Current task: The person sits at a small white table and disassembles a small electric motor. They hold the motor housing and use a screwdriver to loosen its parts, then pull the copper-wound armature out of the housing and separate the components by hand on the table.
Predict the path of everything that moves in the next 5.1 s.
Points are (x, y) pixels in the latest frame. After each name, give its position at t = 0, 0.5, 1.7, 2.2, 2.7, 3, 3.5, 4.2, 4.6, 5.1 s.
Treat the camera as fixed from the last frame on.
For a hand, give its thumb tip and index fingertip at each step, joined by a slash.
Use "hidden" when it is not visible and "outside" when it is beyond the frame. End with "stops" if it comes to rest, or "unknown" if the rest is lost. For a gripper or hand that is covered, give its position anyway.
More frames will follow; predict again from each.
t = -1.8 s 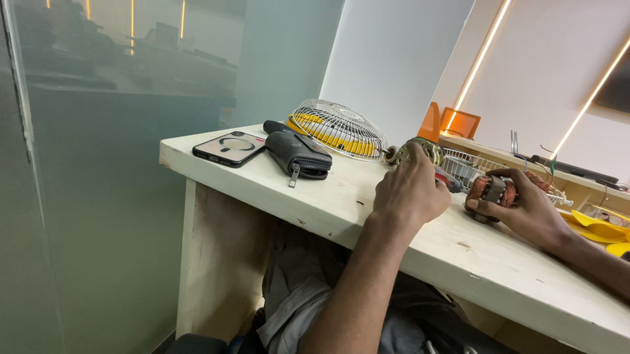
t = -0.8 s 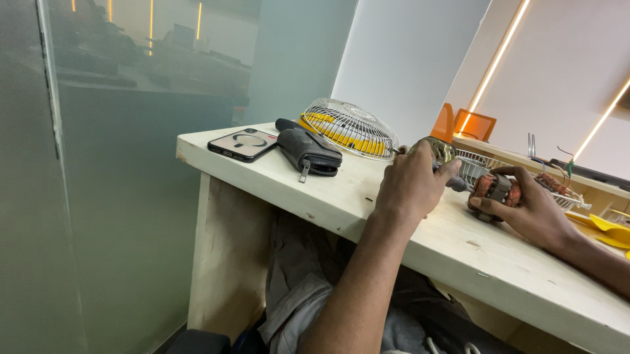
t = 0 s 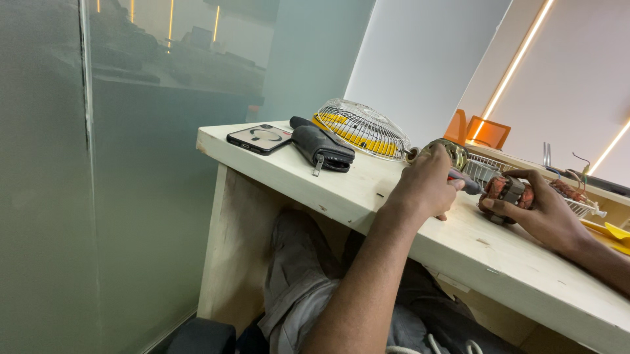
left hand: (466, 180)/(442, 166) (467, 186)/(452, 162) (457, 191)/(431, 168) (466, 180)/(442, 192) (466, 180)/(443, 192) (452, 197)/(426, 158) (471, 181)/(446, 184) (459, 193)/(432, 172) (474, 182)/(444, 190) (460, 190)/(426, 165)

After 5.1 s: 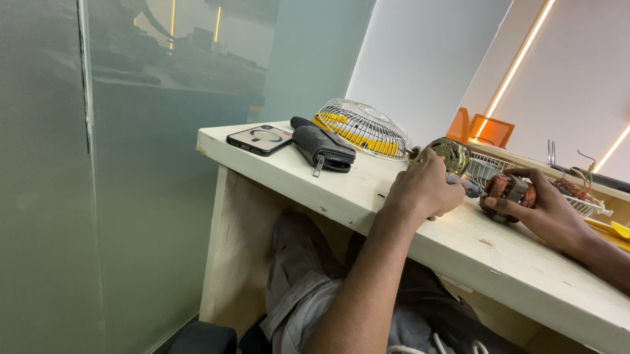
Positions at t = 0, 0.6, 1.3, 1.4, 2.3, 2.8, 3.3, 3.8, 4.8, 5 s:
left hand: (462, 186)/(427, 161) (466, 184)/(432, 176) (459, 187)/(441, 188) (460, 185)/(443, 185) (472, 181)/(440, 195) (474, 189)/(443, 200) (471, 192)/(447, 199) (466, 194)/(441, 196) (460, 191)/(428, 168) (468, 186)/(439, 190)

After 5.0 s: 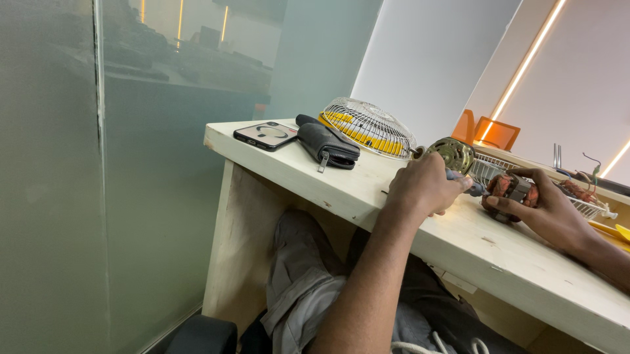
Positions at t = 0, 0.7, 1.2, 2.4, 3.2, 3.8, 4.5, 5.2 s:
left hand: (471, 184)/(443, 188) (460, 188)/(422, 152) (469, 190)/(436, 178) (470, 185)/(446, 194) (452, 201)/(431, 161) (465, 166)/(441, 170) (457, 179)/(430, 159) (451, 185)/(427, 153)

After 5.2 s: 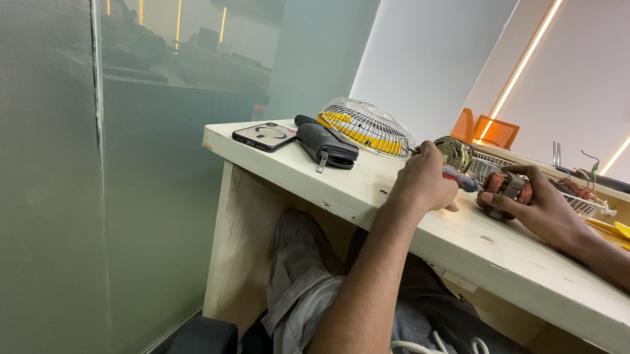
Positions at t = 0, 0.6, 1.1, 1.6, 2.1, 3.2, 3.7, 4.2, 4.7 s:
left hand: (450, 186)/(426, 153) (461, 182)/(432, 175) (460, 182)/(439, 179) (462, 169)/(439, 174) (470, 168)/(442, 174) (466, 172)/(446, 161) (457, 183)/(441, 163) (468, 178)/(441, 168) (468, 181)/(440, 171)

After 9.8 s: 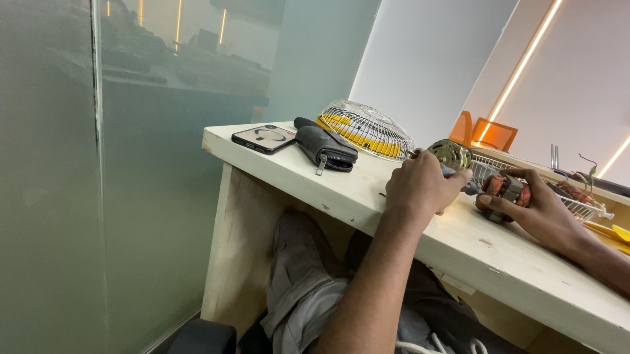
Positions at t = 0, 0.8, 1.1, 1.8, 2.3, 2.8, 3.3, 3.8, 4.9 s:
gray and red screwdriver: (460, 182) (458, 184) (461, 181) (458, 181) (460, 184) (459, 186) (456, 192) (449, 174) (501, 178)
copper-wound motor core: (504, 198) (505, 198) (505, 196) (504, 197) (505, 198) (504, 198) (500, 201) (489, 190) hidden
left hand: (472, 178)/(430, 171) (452, 190)/(433, 167) (472, 177)/(444, 188) (453, 190)/(431, 174) (469, 183)/(443, 197) (472, 182)/(440, 187) (453, 192)/(433, 177) (439, 154)/(426, 171) (485, 153)/(474, 129)
right hand: (483, 202)/(510, 178) (484, 202)/(511, 180) (486, 201)/(513, 177) (485, 200)/(508, 177) (486, 203)/(512, 179) (483, 200)/(512, 182) (480, 207)/(504, 180) (474, 192)/(493, 169) (491, 188)/(505, 144)

